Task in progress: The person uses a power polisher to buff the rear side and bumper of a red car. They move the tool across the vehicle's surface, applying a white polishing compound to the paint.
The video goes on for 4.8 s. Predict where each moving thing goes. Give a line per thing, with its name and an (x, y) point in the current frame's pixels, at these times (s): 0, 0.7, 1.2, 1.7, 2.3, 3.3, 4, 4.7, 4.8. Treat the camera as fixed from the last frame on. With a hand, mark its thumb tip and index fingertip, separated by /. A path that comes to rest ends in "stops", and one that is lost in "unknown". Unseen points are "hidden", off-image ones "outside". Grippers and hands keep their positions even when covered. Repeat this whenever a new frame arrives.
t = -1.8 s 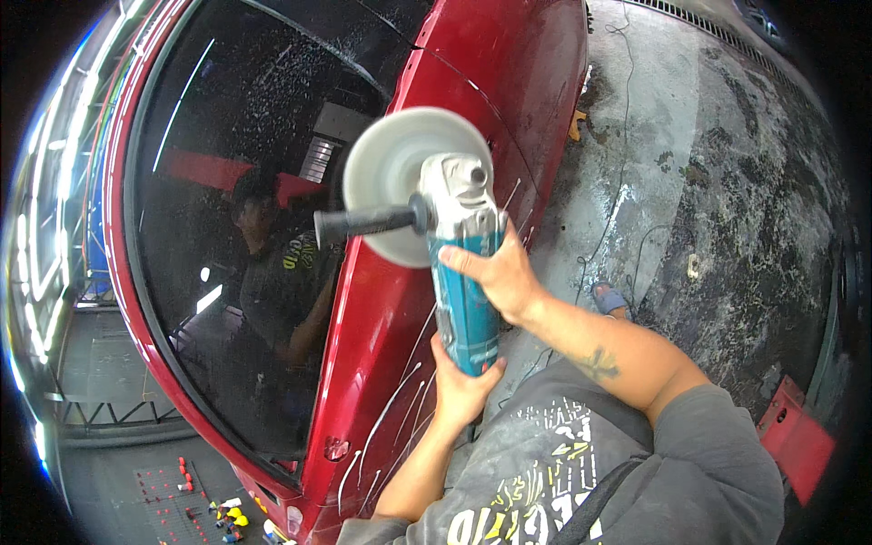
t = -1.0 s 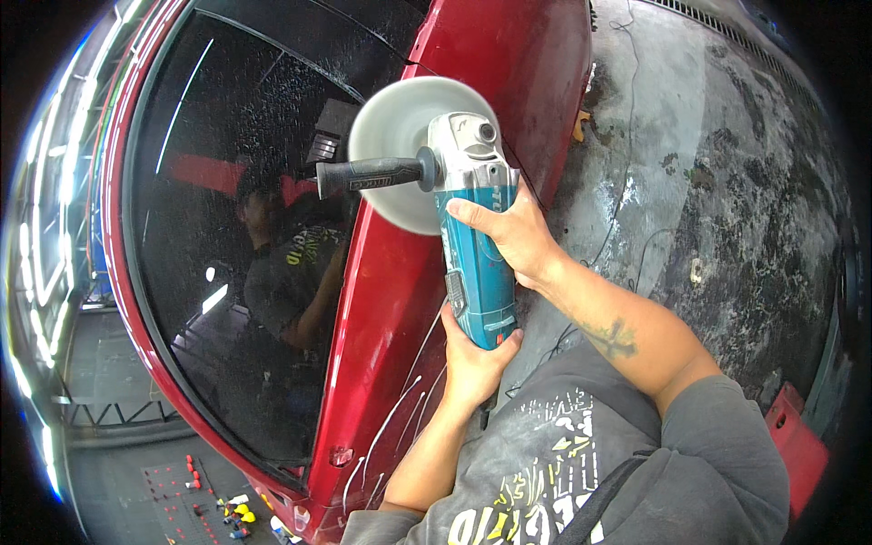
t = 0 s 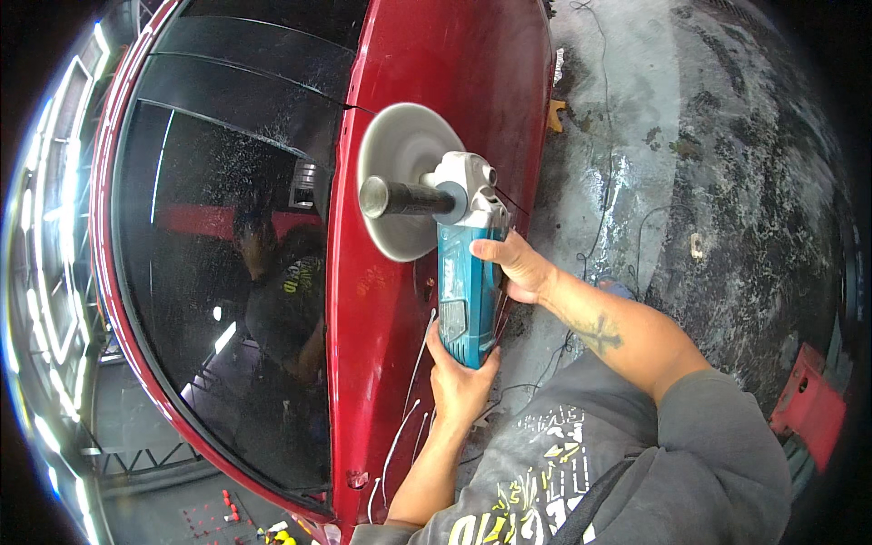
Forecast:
teal power polisher with round pad: (463, 229) (465, 216) (495, 251) (445, 246) (420, 304) (413, 380) (420, 364) (436, 298) (424, 337)
left hand: (497, 354)/(434, 325) (487, 351)/(421, 315) (523, 369)/(466, 340) (506, 359)/(442, 340) (507, 385)/(442, 371) (482, 450)/(440, 434) (481, 451)/(438, 427) (498, 399)/(449, 372) (481, 432)/(442, 401)
right hand: (469, 257)/(451, 243) (476, 238)/(448, 226) (505, 265)/(485, 257) (454, 259)/(438, 221) (419, 330)/(429, 261) (397, 420)/(411, 368) (400, 406)/(419, 356) (413, 321)/(419, 297) (402, 367)/(408, 340)

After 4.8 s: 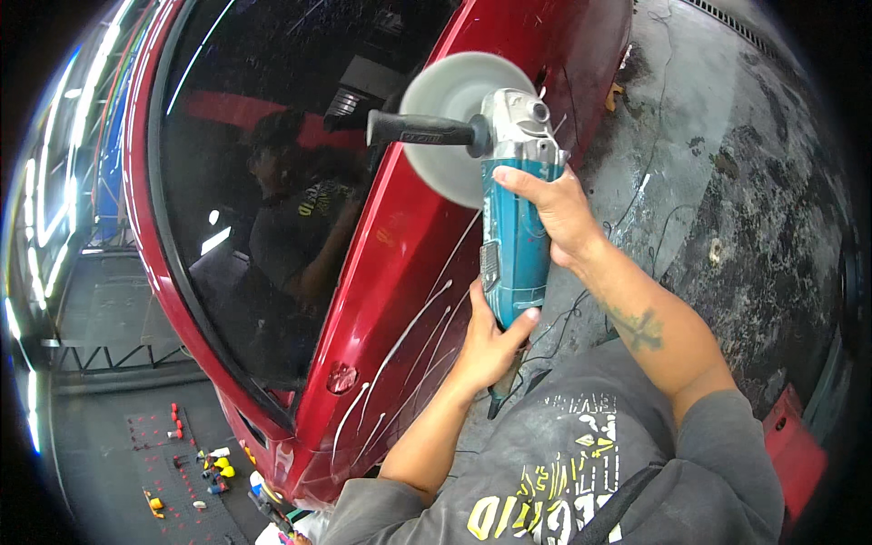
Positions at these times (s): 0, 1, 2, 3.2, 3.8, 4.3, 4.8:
teal power polisher with round pad: (516, 166) (490, 222) (495, 206) (533, 132) (544, 119) (523, 138) (470, 243)
left hand: (538, 315)/(493, 274) (506, 366)/(482, 321) (521, 339)/(471, 300) (580, 261)/(523, 224) (591, 251)/(533, 215) (557, 285)/(495, 251) (478, 372)/(423, 326)
right hand: (498, 174)/(502, 159) (459, 244)/(472, 227) (473, 222)/(488, 192) (527, 124)/(540, 98) (539, 117)/(545, 93) (509, 145)/(507, 129) (470, 276)/(461, 239)

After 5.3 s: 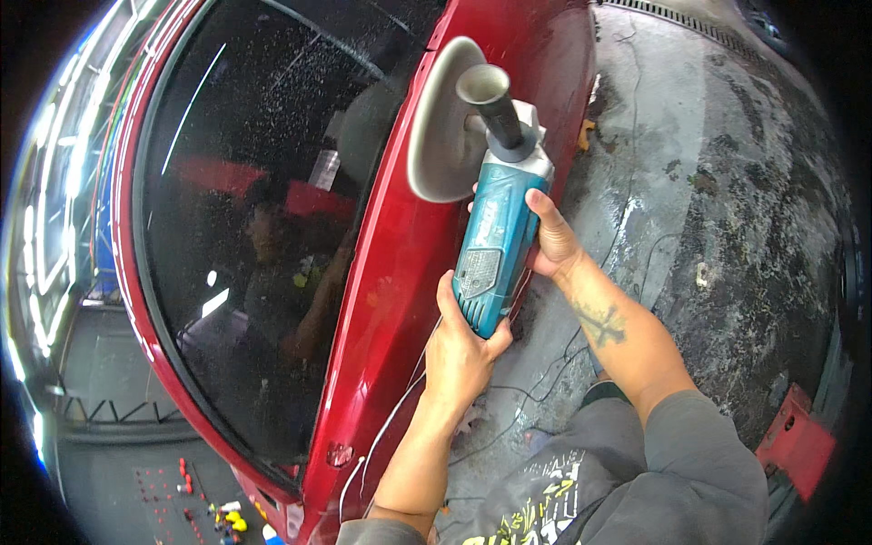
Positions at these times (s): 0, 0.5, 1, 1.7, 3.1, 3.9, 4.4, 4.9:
teal power polisher with round pad: (507, 166) (425, 368) (474, 260) (421, 376) (428, 336) (458, 543) hidden hidden
left hand: (501, 327)/(442, 279) (426, 466)/(376, 431) (466, 398)/(410, 357) (433, 467)/(382, 438) (482, 444)/(429, 419) outside/(437, 532) outside/(474, 526) outside
right hand: (530, 199)/(481, 196) (443, 414)/(412, 376) (489, 313)/(449, 286) (425, 428)/(405, 390) (413, 376)/(418, 330) outside/(446, 538) unknown

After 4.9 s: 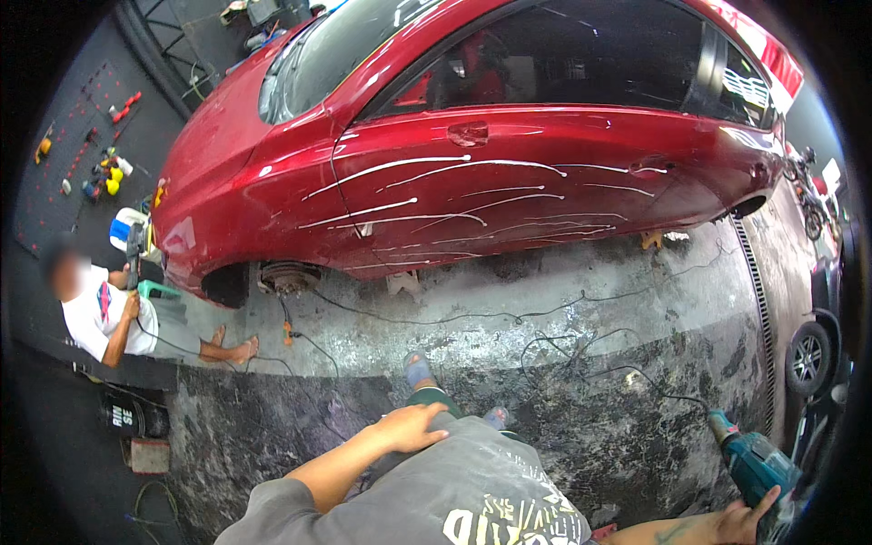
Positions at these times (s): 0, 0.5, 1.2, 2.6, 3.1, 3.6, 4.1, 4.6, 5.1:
teal power polisher with round pad: (766, 474) (704, 521) (468, 490) (424, 267) (351, 255) (366, 251) (420, 244) (329, 265) (428, 267)
left hand: (448, 435)/(446, 408) (378, 404)/(386, 389) (337, 451)/(376, 408) (389, 319)/(384, 289) (347, 311)/(339, 288) (360, 307)/(352, 285) (395, 293)/(384, 264) (339, 311)/(331, 293) (394, 308)/(387, 276)

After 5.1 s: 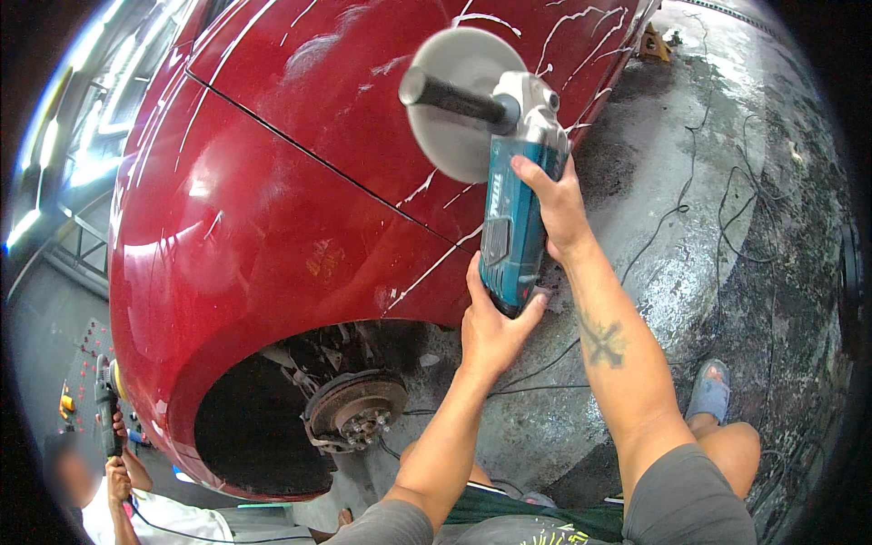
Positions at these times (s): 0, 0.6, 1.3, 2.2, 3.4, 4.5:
teal power polisher with round pad: (518, 147) (383, 327) (482, 101) (501, 164) (399, 287) (439, 113)
left hand: (537, 300)/(477, 261) (469, 400)/(417, 379) (510, 262)/(458, 239) (513, 303)/(462, 274) (471, 388)/(418, 363) (516, 284)/(453, 266)
right hand: (511, 167)/(527, 142) (391, 378)/(424, 288) (467, 115)/(517, 92) (485, 181)/(530, 145) (388, 345)/(444, 259) (430, 145)/(481, 100)

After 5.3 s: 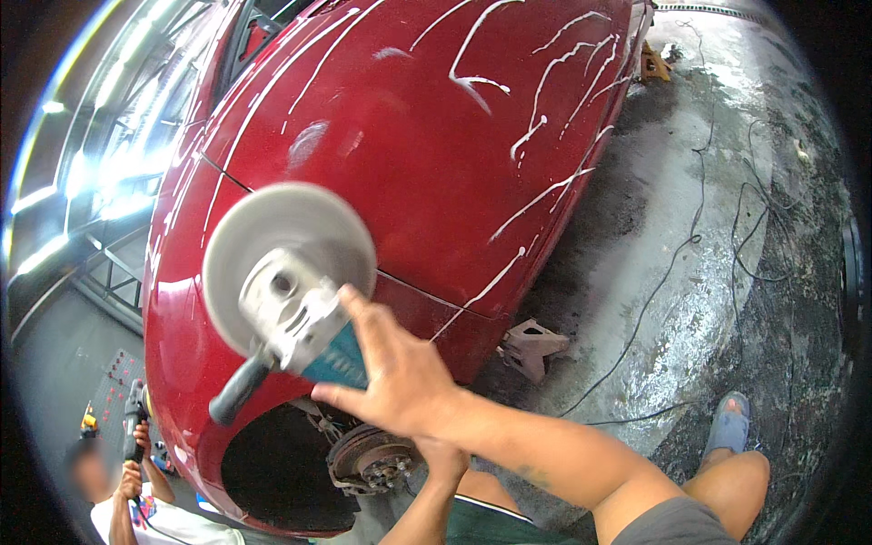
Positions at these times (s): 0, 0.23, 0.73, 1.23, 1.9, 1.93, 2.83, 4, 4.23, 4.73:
teal power polisher with round pad: (311, 330) (420, 187) (368, 223) (247, 373) (248, 384) (251, 387) (247, 393) (203, 404) (243, 439) (260, 399)
left hand: (466, 406)/(433, 385) (508, 345)/(455, 326) (488, 372)/(439, 354) (424, 443)/(403, 429) (422, 445)/(407, 433) (422, 447)/(408, 435) (418, 462)/(393, 447) (403, 467)/(386, 456) (424, 486)/(411, 473) (421, 473)/(403, 461)
right hand: (326, 387)/(359, 278) (396, 226)/(459, 166) (345, 280)/(411, 196) (271, 434)/(269, 330) (296, 450)/(291, 350) (300, 455)/(292, 358) (277, 453)/(274, 352) (252, 458)/(227, 368) (287, 489)/(258, 411) (288, 466)/(275, 370)

